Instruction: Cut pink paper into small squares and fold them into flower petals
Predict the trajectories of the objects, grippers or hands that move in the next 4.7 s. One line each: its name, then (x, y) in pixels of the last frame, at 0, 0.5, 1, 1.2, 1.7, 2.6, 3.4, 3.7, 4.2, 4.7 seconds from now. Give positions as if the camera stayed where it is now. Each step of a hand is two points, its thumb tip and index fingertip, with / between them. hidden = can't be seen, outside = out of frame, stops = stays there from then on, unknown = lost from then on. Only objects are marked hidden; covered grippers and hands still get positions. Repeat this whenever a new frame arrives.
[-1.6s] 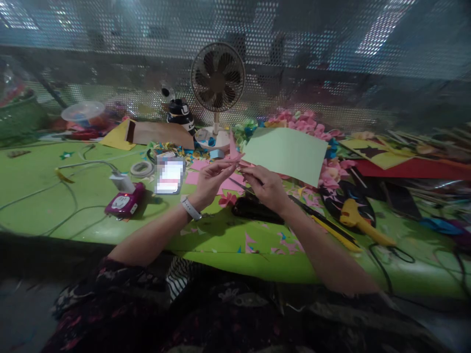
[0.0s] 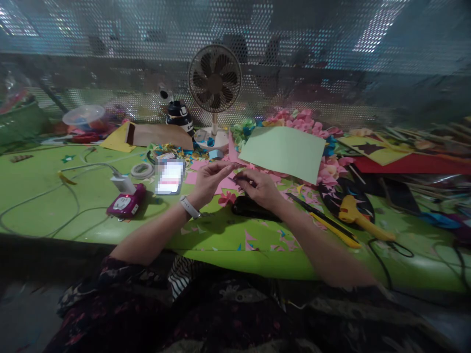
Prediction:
small pink paper piece: (235, 167) (236, 167) (237, 167) (235, 165) (234, 163) (237, 162) (249, 167) (249, 167) (244, 166) (238, 168)
thin wooden stick: (241, 167) (243, 166) (243, 166) (243, 166) (242, 165) (246, 162) (259, 157) (261, 158) (250, 162) (243, 170)
left hand: (234, 167)/(234, 166) (237, 169)/(236, 168) (237, 170)/(236, 168) (233, 166)/(232, 163) (233, 166)/(232, 163) (228, 160)/(228, 162) (243, 176)/(244, 173) (245, 177)/(245, 175) (240, 171)/(239, 170) (240, 171)/(240, 170)
right hand: (236, 181)/(233, 182) (237, 177)/(232, 178) (239, 175)/(232, 178) (238, 175)/(233, 179) (235, 178)/(234, 179) (245, 167)/(249, 171) (246, 166)/(248, 170) (246, 166)/(248, 168) (248, 162)/(246, 172) (243, 172)/(247, 185)

